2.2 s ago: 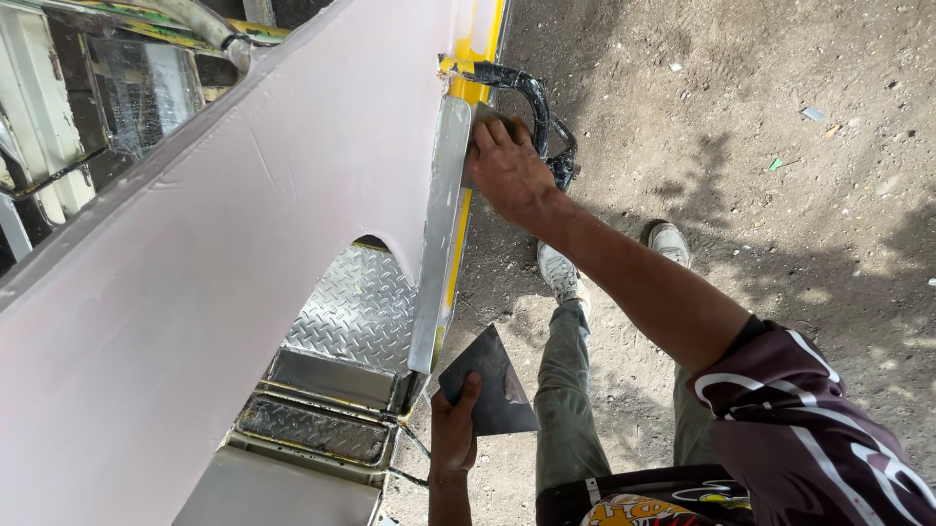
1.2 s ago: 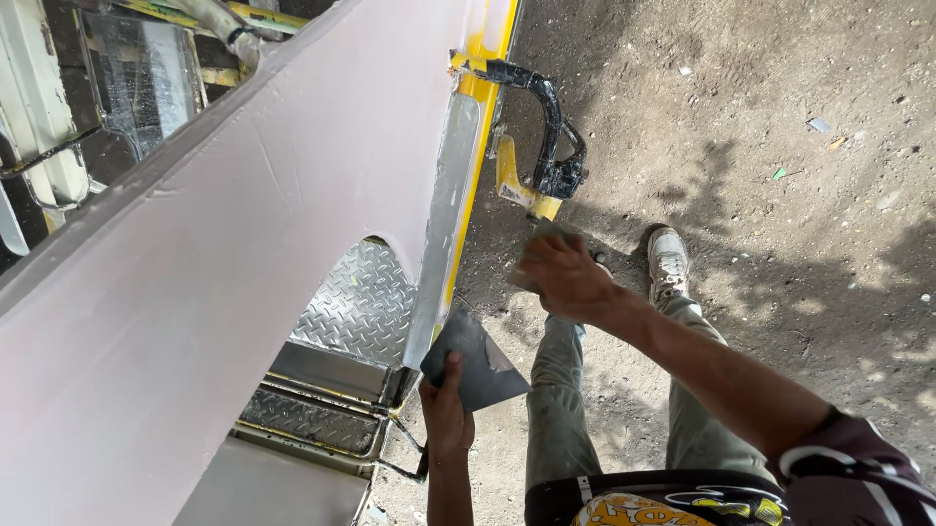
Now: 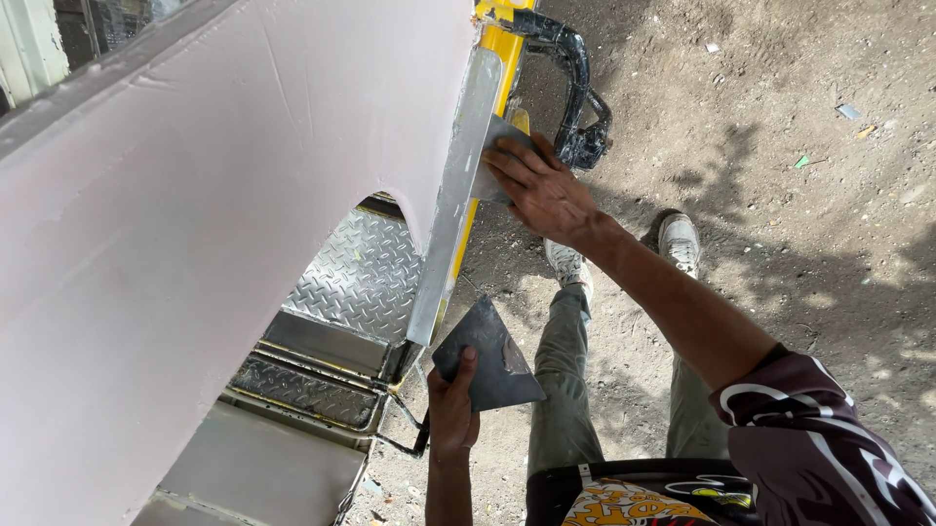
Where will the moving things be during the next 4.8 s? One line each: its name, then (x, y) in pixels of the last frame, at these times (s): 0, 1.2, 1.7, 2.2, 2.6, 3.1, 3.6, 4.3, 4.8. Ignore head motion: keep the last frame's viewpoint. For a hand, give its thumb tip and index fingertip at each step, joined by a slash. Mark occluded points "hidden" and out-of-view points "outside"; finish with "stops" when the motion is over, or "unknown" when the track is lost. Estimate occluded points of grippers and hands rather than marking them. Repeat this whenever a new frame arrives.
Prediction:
dark metal putty plate: (490, 361) (718, 411) (647, 442) (547, 370) (563, 374) (656, 272) (724, 249) (845, 163) (846, 177)
metal putty spreader with pale coated edge: (502, 158) (749, 423) (747, 423) (637, 400) (651, 363) (799, 94) outside outside outside
left hand: (467, 357)/(472, 349) (717, 433)/(705, 389) (618, 444)/(626, 434) (530, 369)/(539, 381) (544, 372)/(553, 378) (631, 276)/(639, 261) (704, 250)/(725, 242) (817, 172)/(861, 167) (821, 185)/(876, 202)
right hand: (508, 205)/(488, 161) (754, 475)/(719, 437) (762, 499)/(727, 463) (689, 466)/(630, 449) (688, 425)/(626, 406) (898, 4)/(751, 66) outside outside outside

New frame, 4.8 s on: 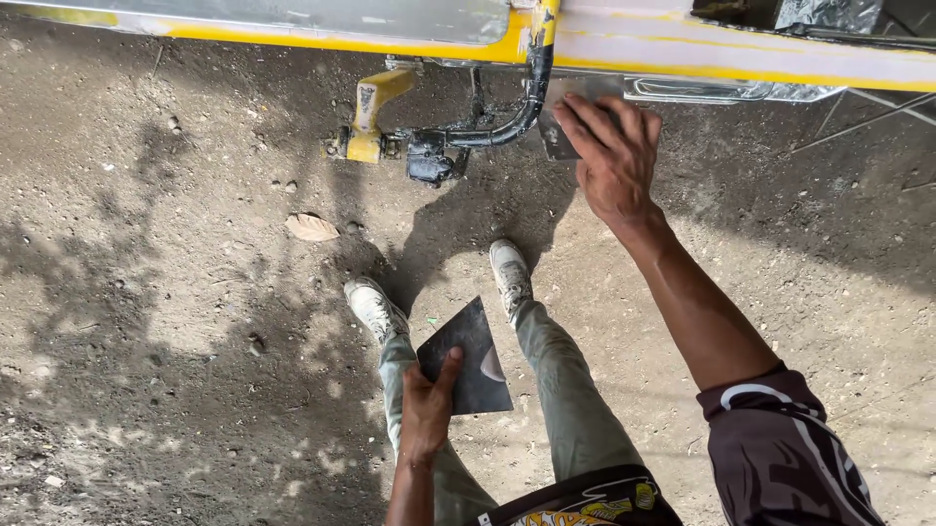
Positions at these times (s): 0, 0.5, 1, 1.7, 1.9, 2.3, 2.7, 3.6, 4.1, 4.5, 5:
dark metal putty plate: (468, 362) (460, 361) (451, 357) (507, 325) (486, 335) (468, 346) (457, 351) (478, 343) (435, 360) (284, 398) (435, 443)
metal putty spreader with pale coated edge: (579, 115) (580, 67) (587, 107) (612, 252) (607, 106) (589, 66) (582, 64) (557, 352) (501, 367) (454, 386) (528, 390)
left hand: (458, 353)/(457, 388) (447, 355)/(438, 392) (441, 347)/(441, 383) (485, 320)/(499, 328) (474, 327)/(490, 333) (454, 340)/(472, 350) (443, 342)/(461, 353) (459, 336)/(474, 330) (432, 387)/(440, 339) (275, 425)/(288, 370) (392, 434)/(418, 421)
right hand: (589, 130)/(557, 107) (580, 91)/(556, 64) (600, 122)/(565, 111) (623, 276)/(608, 251) (628, 132)/(597, 100) (596, 84)/(570, 61) (591, 87)/(561, 69) (550, 400)/(552, 368) (500, 390)/(464, 369) (454, 434)/(416, 401) (508, 441)/(498, 435)

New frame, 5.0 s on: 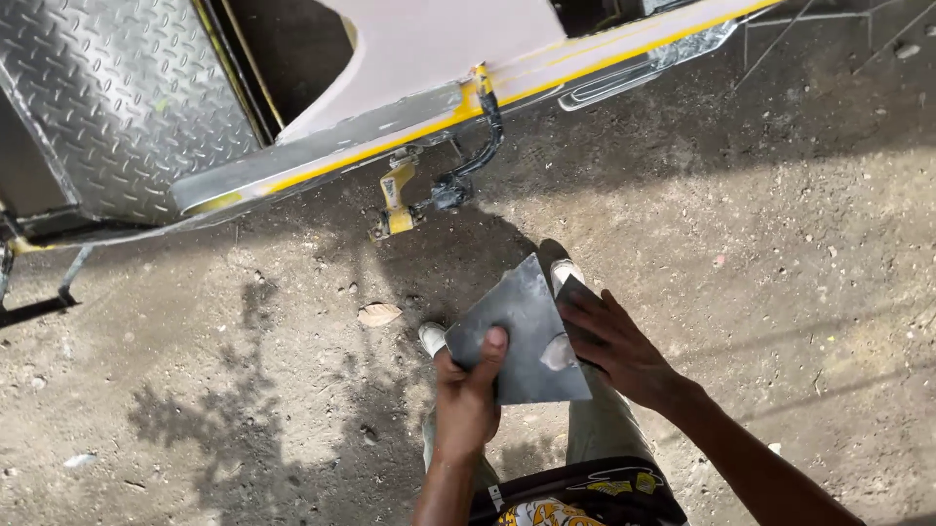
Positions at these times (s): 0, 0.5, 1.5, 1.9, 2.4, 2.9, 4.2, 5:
dark metal putty plate: (522, 336) (757, 234) (871, 189) (828, 136) (803, 136) (759, 138) (674, 169) (685, 164)
metal putty spreader with pale coated edge: (581, 314) (705, 296) (865, 136) (850, 87) (818, 85) (765, 88) (671, 121) (682, 117)
left hand: (493, 336)/(507, 332) (759, 249)/(753, 219) (859, 167)/(849, 170) (819, 117)/(809, 124) (796, 118)/(784, 121) (751, 123)/(742, 127) (664, 154)/(656, 162) (676, 146)/(666, 154)
right hand: (586, 361)/(573, 352) (695, 328)/(693, 301) outside/(878, 129) outside (828, 181)/(829, 133) (808, 179)/(795, 139) (744, 57)/(757, 42) (737, 87)/(768, 41)

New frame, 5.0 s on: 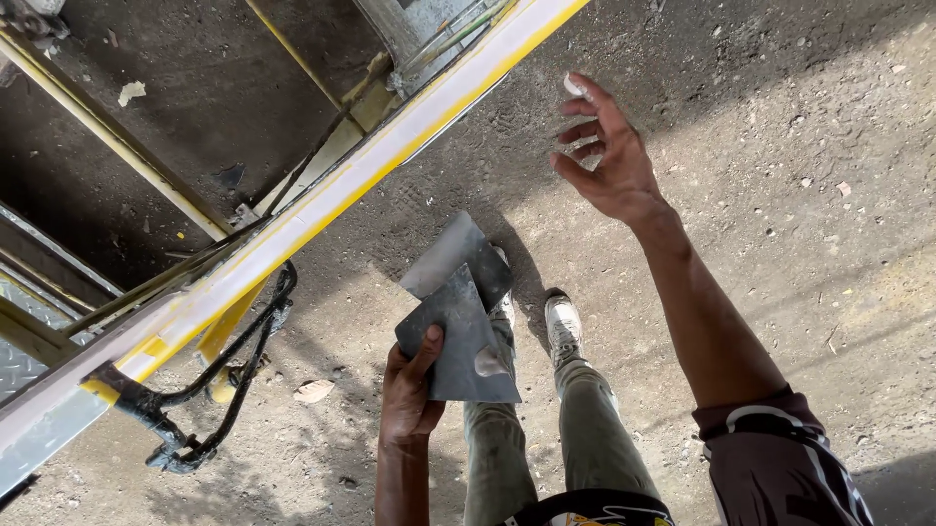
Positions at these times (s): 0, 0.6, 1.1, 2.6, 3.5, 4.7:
dark metal putty plate: (461, 343) (472, 318) (458, 333) (445, 319) (482, 290) (440, 318)
metal putty spreader with pale coated edge: (456, 257) (465, 242) (449, 260) (455, 229) (491, 201) (444, 230)
left hand: (432, 334)/(442, 320) (449, 312)/(455, 300) (435, 330)/(443, 318) (420, 305)/(424, 295) (458, 276)/(463, 267) (413, 310)/(422, 300)
right hand: (550, 158)/(578, 74) (548, 150)/(588, 59) (551, 56)/outside (492, 138)/(520, 24) (604, 54)/outside (561, 53)/outside

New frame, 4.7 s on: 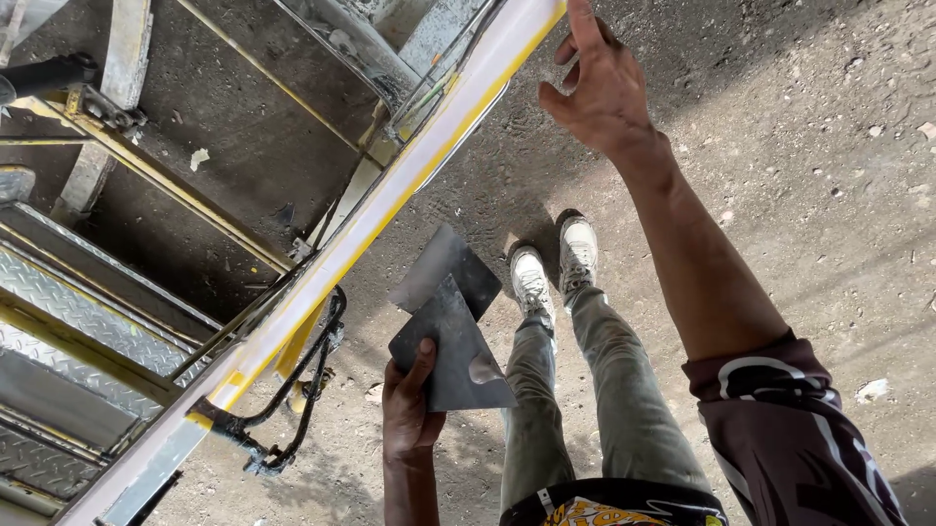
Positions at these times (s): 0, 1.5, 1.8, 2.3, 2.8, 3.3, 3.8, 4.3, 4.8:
dark metal putty plate: (450, 351) (442, 343) (401, 374) (439, 410) (421, 429) (389, 427) (365, 408) (365, 428) (348, 432)
metal putty spreader with pale coated edge: (446, 269) (521, 373) (528, 256) (476, 138) (462, 190) (441, 176) (417, 457) (434, 428) (415, 197)
left hand: (424, 348)/(434, 335) (428, 342)/(442, 344) (383, 376)/(399, 391) (421, 404)/(433, 431) (402, 425)/(421, 441) (374, 423)/(377, 452) (350, 410)/(364, 399) (358, 431)/(373, 430) (332, 431)/(350, 434)
right hand: (539, 80)/outside (555, 435)/(515, 415) (539, 310)/(518, 271) (468, 184)/(460, 147) (463, 236)/(446, 198) (438, 221)/(427, 184) (437, 516)/(400, 496) (460, 478)/(420, 467) (415, 246)/(399, 214)

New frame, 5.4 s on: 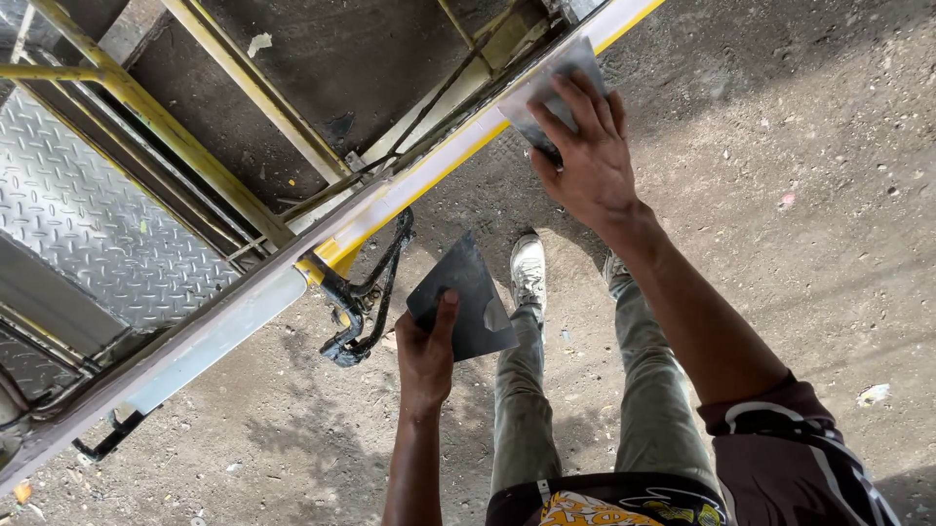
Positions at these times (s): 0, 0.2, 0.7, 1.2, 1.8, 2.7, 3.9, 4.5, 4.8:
dark metal putty plate: (464, 302) (461, 309) (462, 318) (408, 358) (389, 389) (407, 380) (465, 356) (477, 338) (469, 348)
metal putty spreader with pale coated edge: (556, 96) (553, 101) (547, 305) (507, 293) (421, 200) (482, 199) (555, 344) (553, 349) (546, 369)
left hand: (449, 297)/(457, 328) (447, 303)/(452, 334) (438, 314)/(446, 309) (389, 359)/(406, 358) (375, 388)/(392, 394) (394, 382)/(411, 380) (440, 352)/(451, 342) (469, 344)/(473, 333) (452, 347)/(464, 335)
right hand: (531, 151)/(534, 105) (532, 154)/(535, 110) (560, 369)/(531, 345) (522, 357)/(490, 340) (407, 244)/(394, 215) (471, 239)/(460, 203) (557, 400)/(535, 370) (559, 398)/(528, 367) (554, 429)/(535, 409)

